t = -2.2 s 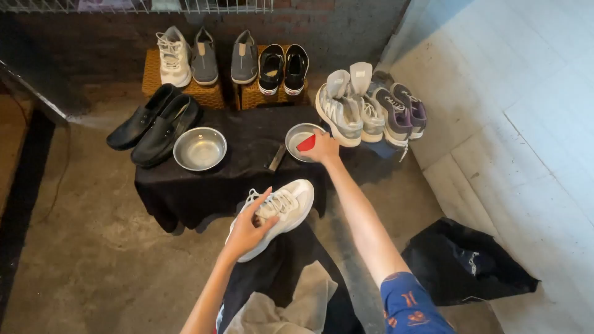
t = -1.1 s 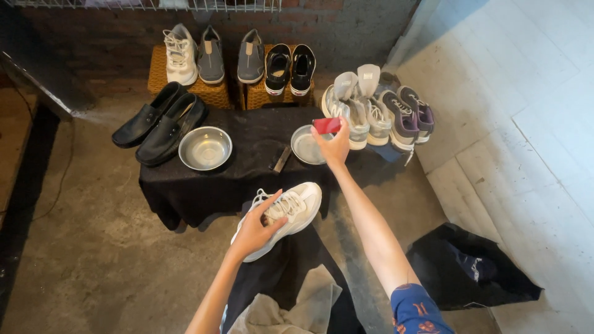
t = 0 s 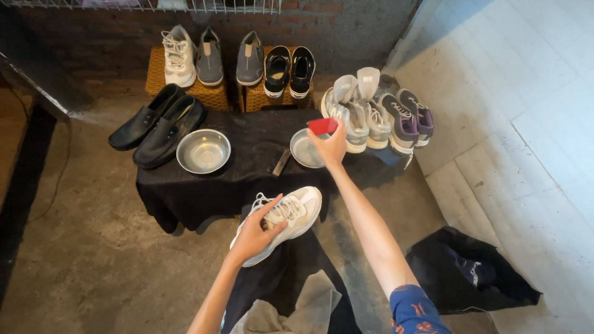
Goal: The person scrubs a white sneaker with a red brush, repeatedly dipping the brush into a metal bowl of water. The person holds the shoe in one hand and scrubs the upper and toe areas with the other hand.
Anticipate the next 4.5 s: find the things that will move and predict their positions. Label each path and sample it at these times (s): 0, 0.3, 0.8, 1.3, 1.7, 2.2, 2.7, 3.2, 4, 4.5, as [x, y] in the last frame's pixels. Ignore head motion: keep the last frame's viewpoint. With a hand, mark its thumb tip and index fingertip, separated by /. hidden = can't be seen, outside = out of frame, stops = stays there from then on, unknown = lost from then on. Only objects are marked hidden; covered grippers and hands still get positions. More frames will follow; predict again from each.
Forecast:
red scrub brush: [322, 126] [316, 142] [316, 144] [319, 143] [320, 142] [316, 156] [320, 211] [311, 199] [310, 186] [311, 206]
right hand: [307, 131]/[336, 119] [302, 149]/[326, 132] [302, 148]/[330, 135] [310, 155]/[329, 130] [307, 152]/[331, 133] [305, 176]/[319, 141] [324, 233]/[311, 193] [321, 217]/[295, 181] [320, 209]/[299, 166] [324, 227]/[297, 186]

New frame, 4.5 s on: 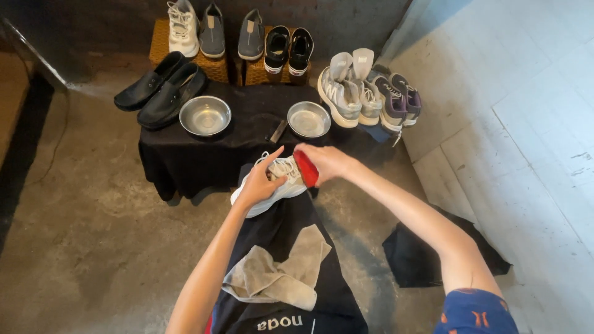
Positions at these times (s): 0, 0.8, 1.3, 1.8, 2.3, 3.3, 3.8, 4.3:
red scrub brush: [306, 168] [308, 167] [305, 152] [304, 148] [305, 158] [306, 164] [305, 147] [304, 149]
right hand: [317, 188]/[293, 149] [316, 188]/[303, 153] [313, 174]/[304, 142] [312, 169]/[304, 140] [313, 182]/[305, 153] [321, 182]/[304, 151] [313, 168]/[303, 133] [311, 171]/[303, 138]

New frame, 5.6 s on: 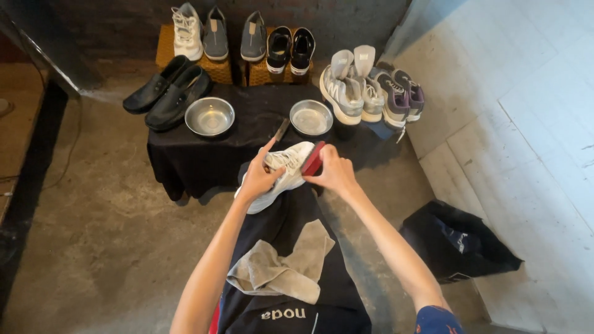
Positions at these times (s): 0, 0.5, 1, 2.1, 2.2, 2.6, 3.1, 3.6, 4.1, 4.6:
red scrub brush: [313, 160] [299, 173] [315, 160] [299, 175] [313, 162] [311, 160] [307, 167] [308, 166] [311, 163] [320, 149]
right hand: [302, 179]/[322, 159] [291, 197]/[302, 164] [300, 176]/[317, 152] [288, 196]/[300, 169] [300, 180]/[316, 157] [298, 180]/[311, 154] [299, 192]/[305, 161] [298, 189]/[306, 160] [308, 186]/[306, 156] [315, 171]/[317, 143]

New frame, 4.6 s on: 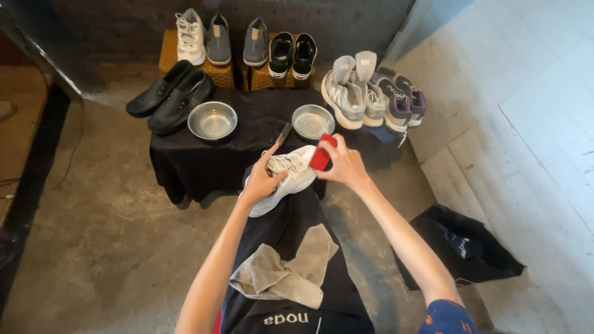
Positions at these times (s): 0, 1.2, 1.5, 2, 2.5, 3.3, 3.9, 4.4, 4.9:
red scrub brush: [322, 153] [311, 149] [316, 146] [313, 154] [317, 145] [317, 149] [320, 161] [316, 169] [299, 184]
right hand: [317, 175]/[319, 147] [310, 168]/[310, 140] [312, 164]/[319, 137] [308, 173]/[316, 145] [325, 167]/[314, 144] [323, 169]/[318, 145] [311, 182]/[324, 160] [305, 189]/[320, 168] [291, 208]/[304, 183]

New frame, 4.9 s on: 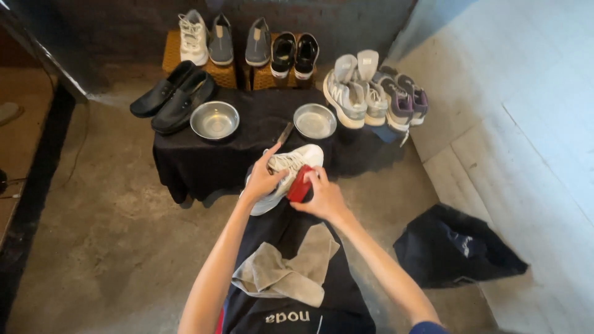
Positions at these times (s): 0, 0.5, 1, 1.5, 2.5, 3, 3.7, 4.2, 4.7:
red scrub brush: [301, 184] [319, 168] [296, 186] [313, 169] [317, 170] [285, 193] [297, 174] [282, 197] [306, 168]
right hand: [293, 208]/[306, 183] [308, 188]/[325, 167] [288, 211]/[300, 184] [302, 189]/[319, 163] [301, 184]/[323, 157] [272, 213]/[289, 177] [284, 196]/[298, 158] [276, 222]/[278, 183] [292, 188]/[308, 151]

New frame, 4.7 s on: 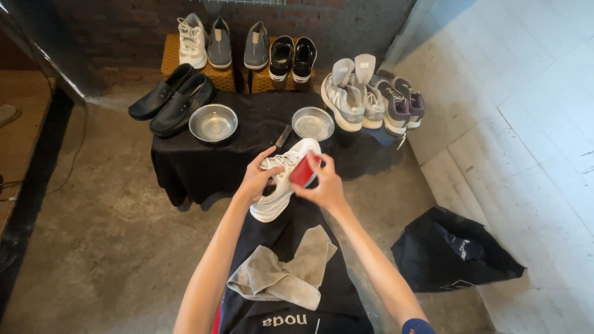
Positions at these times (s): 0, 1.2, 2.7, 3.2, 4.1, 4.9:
red scrub brush: [304, 170] [319, 153] [317, 137] [317, 149] [309, 171] [290, 187]
right hand: [291, 189]/[306, 153] [307, 172]/[318, 139] [309, 160]/[312, 128] [305, 169]/[317, 141] [295, 193]/[307, 159] [276, 215]/[284, 177]

